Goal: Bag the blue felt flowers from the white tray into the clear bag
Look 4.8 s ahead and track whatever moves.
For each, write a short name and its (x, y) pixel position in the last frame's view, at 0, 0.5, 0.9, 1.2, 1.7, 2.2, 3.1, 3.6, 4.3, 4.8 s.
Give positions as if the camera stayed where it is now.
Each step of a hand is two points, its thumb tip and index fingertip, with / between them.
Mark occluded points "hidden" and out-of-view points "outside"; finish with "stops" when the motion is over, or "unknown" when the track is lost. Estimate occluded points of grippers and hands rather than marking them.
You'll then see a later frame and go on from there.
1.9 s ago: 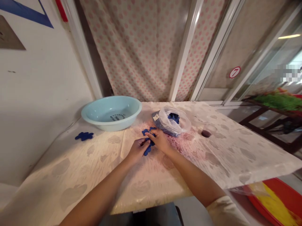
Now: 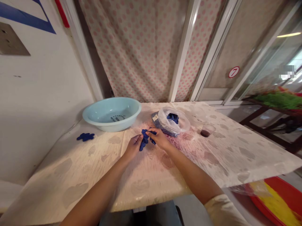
stack of blue felt flowers: (143, 140) (144, 140) (140, 141) (141, 143) (140, 143) (141, 143) (143, 149) (166, 208) outside outside
bunch of blue felt flowers: (152, 137) (156, 133) (151, 136) (150, 137) (148, 139) (149, 139) (153, 143) (185, 155) (175, 118) (157, 114)
left hand: (145, 134)/(145, 142) (148, 137)/(148, 142) (144, 135)/(144, 140) (144, 136)/(145, 141) (146, 136)/(145, 139) (146, 137)/(145, 140) (150, 141)/(144, 149) (183, 198)/(176, 190) (176, 224)/(171, 218) (157, 212)/(155, 207)
right hand: (146, 132)/(146, 135) (156, 123)/(156, 130) (145, 134)/(147, 134) (143, 135)/(147, 136) (145, 136)/(149, 137) (145, 135)/(149, 138) (148, 140)/(152, 144) (185, 144)/(183, 151) (174, 114)/(174, 115) (152, 109)/(156, 114)

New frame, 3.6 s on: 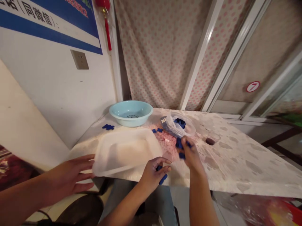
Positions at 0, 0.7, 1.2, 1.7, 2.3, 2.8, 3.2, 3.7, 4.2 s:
white plastic tray: (127, 151) (127, 151) (127, 151) (127, 151) (137, 147) (145, 149) (150, 150) stops
stack of blue felt flowers: (161, 174) (154, 194) (144, 185) (136, 173) (126, 153) (136, 143) (142, 136) (143, 134) (142, 137)
bunch of blue felt flowers: (181, 146) (181, 123) (164, 113) (154, 130) (139, 137) (147, 133) (152, 129) stops
left hand: (173, 168)/(171, 167) (166, 183)/(164, 185) (155, 174)/(154, 176) (145, 162)/(145, 155) (137, 151)/(137, 148) unknown
right hand: (182, 137)/(181, 144) (180, 118)/(181, 119) (161, 109)/(163, 113) (150, 123)/(153, 129) (136, 132)/(142, 139) (146, 129)/(150, 134) (151, 128)/(153, 132) (151, 125)/(154, 131) (152, 125)/(155, 130)

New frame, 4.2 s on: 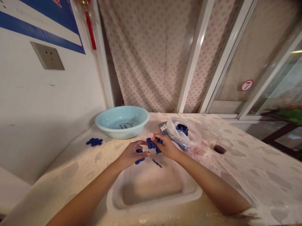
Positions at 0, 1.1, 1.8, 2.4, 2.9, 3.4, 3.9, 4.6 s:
stack of blue felt flowers: (140, 156) (137, 151) (139, 149) (138, 149) (138, 153) stops
bunch of blue felt flowers: (154, 144) (153, 146) (156, 148) (149, 163) stops
blue felt flower: hidden hidden hidden hidden hidden hidden (152, 140) (142, 171)
left hand: (151, 152)/(149, 148) (144, 145)/(140, 151) (145, 145)/(139, 151) (144, 144)/(138, 151) (146, 149)/(139, 155) (148, 154)/(142, 157) (148, 150)/(139, 155) (148, 149)/(143, 155)
right hand: (152, 139)/(156, 145) (149, 143)/(154, 150) (149, 149)/(153, 150) (153, 158)/(153, 156) (150, 147)/(146, 148) (148, 152)/(151, 151) (152, 141)/(155, 144) (149, 147)/(154, 153)

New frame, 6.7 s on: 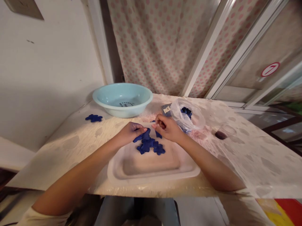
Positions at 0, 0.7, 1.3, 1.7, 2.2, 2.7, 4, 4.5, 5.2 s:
stack of blue felt flowers: (142, 135) (137, 134) (137, 134) (140, 133) (141, 135) (141, 133) (145, 131) (144, 127) (146, 128)
left hand: (148, 130)/(143, 136) (147, 125)/(146, 131) (148, 130)/(147, 131) (151, 138)/(144, 141) (153, 142)/(151, 142) (150, 135)/(145, 140) (143, 133)/(148, 121) (147, 126)/(146, 127) (149, 127)/(146, 131)
right hand: (152, 127)/(155, 127) (153, 127)/(152, 129) (156, 121)/(161, 127) (149, 134)/(153, 139) (148, 135)/(157, 137) (150, 137)/(157, 139) (150, 133)/(153, 134) (153, 125)/(158, 131) (149, 132)/(160, 132)

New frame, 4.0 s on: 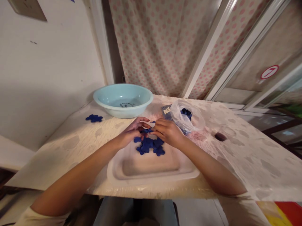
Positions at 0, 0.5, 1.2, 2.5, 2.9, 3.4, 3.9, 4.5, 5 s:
left hand: (143, 134)/(148, 122) (147, 127)/(146, 127) (149, 128)/(146, 131) (149, 131)/(147, 129) (147, 128)/(146, 130) (149, 130)/(147, 129) (149, 131)/(146, 128) (148, 129)/(146, 129) (149, 131)/(144, 133)
right hand: (150, 134)/(153, 134) (153, 126)/(158, 132) (149, 132)/(160, 133) (150, 130)/(152, 132) (150, 129)/(157, 129) (150, 129)/(157, 132) (151, 130)/(152, 132) (150, 129)/(160, 132) (150, 128)/(156, 131)

